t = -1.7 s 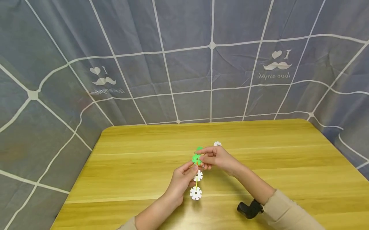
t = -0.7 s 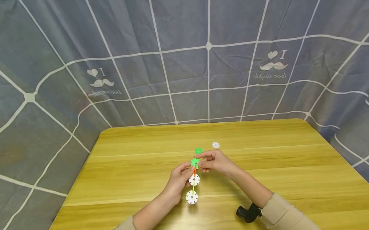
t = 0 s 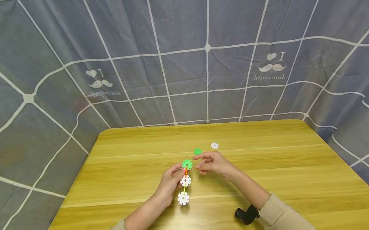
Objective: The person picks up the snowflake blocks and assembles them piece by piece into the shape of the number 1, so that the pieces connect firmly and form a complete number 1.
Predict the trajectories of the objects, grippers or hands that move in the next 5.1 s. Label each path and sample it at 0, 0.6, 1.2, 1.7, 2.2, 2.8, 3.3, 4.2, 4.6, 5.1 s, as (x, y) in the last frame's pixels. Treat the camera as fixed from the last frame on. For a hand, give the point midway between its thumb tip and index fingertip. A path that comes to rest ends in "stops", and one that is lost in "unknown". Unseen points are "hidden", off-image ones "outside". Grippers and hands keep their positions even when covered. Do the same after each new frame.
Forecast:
chain of white, yellow, orange and green snowflake blocks: (185, 181) (175, 178) (168, 177) (167, 178) (168, 177) (178, 179) (183, 182) (189, 184) stops
blue snowflake block: hidden (180, 172) (180, 172) (179, 171) (183, 169) (190, 162) (194, 163) (194, 158) stops
left hand: (184, 168) (174, 166) (166, 166) (165, 166) (167, 165) (177, 165) (182, 168) (189, 169) stops
right hand: (194, 163) (185, 167) (179, 171) (176, 175) (179, 170) (188, 160) (192, 161) (193, 157) (190, 157) (187, 157)

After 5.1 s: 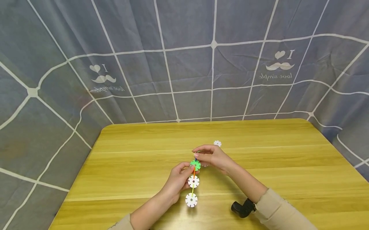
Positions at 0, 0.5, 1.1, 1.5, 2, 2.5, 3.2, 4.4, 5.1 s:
left hand: (194, 167) (193, 168) (193, 168) (193, 167) (196, 167) (196, 163) (196, 162) (194, 157) (193, 155)
right hand: (191, 155) (193, 156) (193, 157) (193, 157) (194, 157) (194, 157) (196, 154) (204, 159) (202, 163)

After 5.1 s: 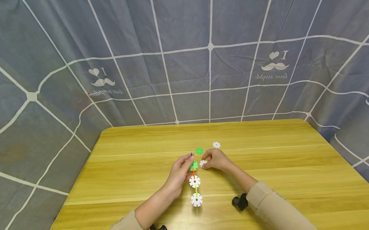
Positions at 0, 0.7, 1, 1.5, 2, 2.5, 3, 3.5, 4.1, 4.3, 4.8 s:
chain of white, yellow, orange and green snowflake blocks: (195, 181) (195, 183) (195, 184) (196, 185) (196, 186) (195, 189) (192, 187) (193, 187) (197, 189) stops
blue snowflake block: (192, 157) (192, 158) (193, 159) (195, 160) (197, 161) (198, 163) (196, 162) (197, 161) (199, 163) stops
white snowflake block: (204, 163) (205, 161) (204, 157) (201, 151) (198, 153) (199, 155) (197, 155) (197, 156) (199, 158) stops
left hand: (191, 157) (191, 158) (192, 158) (194, 159) (196, 160) (196, 163) (194, 161) (196, 161) (197, 163) (199, 162) (198, 158)
right hand: (200, 164) (202, 161) (201, 155) (200, 149) (196, 150) (196, 152) (195, 153) (195, 154) (198, 157) stops

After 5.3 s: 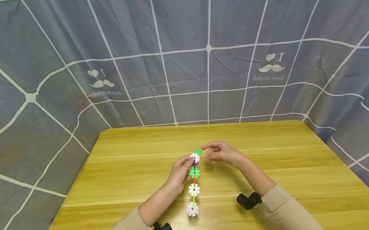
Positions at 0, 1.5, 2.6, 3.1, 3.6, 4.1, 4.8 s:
white snowflake block: hidden (215, 145) (215, 147) (207, 149) (204, 151) (203, 154) (201, 155)
right hand: (202, 153) (213, 145) (214, 146) (206, 147) (203, 150) (201, 152) (200, 153)

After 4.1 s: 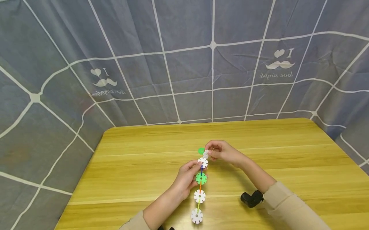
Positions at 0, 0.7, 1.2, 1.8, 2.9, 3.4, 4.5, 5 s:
white snowflake block: (206, 154) (205, 156) (203, 156) (199, 157) (198, 155) (200, 155) (203, 159) (199, 159)
right hand: (204, 153) (203, 153) (201, 153) (195, 155) (196, 154) (198, 153) (199, 154) (206, 150)

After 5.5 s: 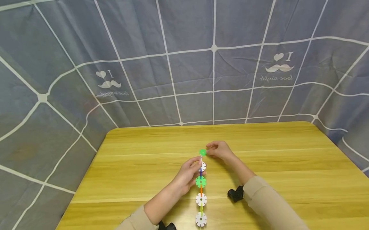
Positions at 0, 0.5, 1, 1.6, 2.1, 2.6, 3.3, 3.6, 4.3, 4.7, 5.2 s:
chain of white, yellow, orange and green snowflake blocks: (201, 199) (202, 199) (202, 199) (201, 199) (199, 200) (200, 202) (200, 205) (200, 202) (202, 198) (201, 195) (198, 182)
blue snowflake block: (201, 173) (201, 173) (200, 173) (199, 173) (198, 174) (199, 175) (201, 178) (201, 175) (200, 171) (199, 169) (194, 158)
white snowflake block: (202, 167) (202, 166) (201, 166) (199, 166) (199, 167) (200, 168) (203, 170) (202, 168) (201, 164) (199, 162) (194, 151)
white snowflake block: (201, 159) (201, 158) (199, 158) (198, 158) (198, 159) (200, 160) (202, 162) (201, 160) (200, 157) (198, 154) (193, 144)
green snowflake block: (203, 152) (203, 151) (204, 152) (204, 158) (204, 156) (203, 152) (202, 155) (201, 153) (199, 150) (197, 148) (192, 138)
left hand: (200, 160) (200, 159) (199, 159) (198, 159) (197, 160) (198, 161) (200, 164) (200, 161) (197, 157) (195, 154) (190, 145)
right hand: (205, 151) (200, 152) (201, 154) (202, 159) (202, 154) (201, 150) (199, 153) (198, 152) (198, 148) (199, 145) (204, 160)

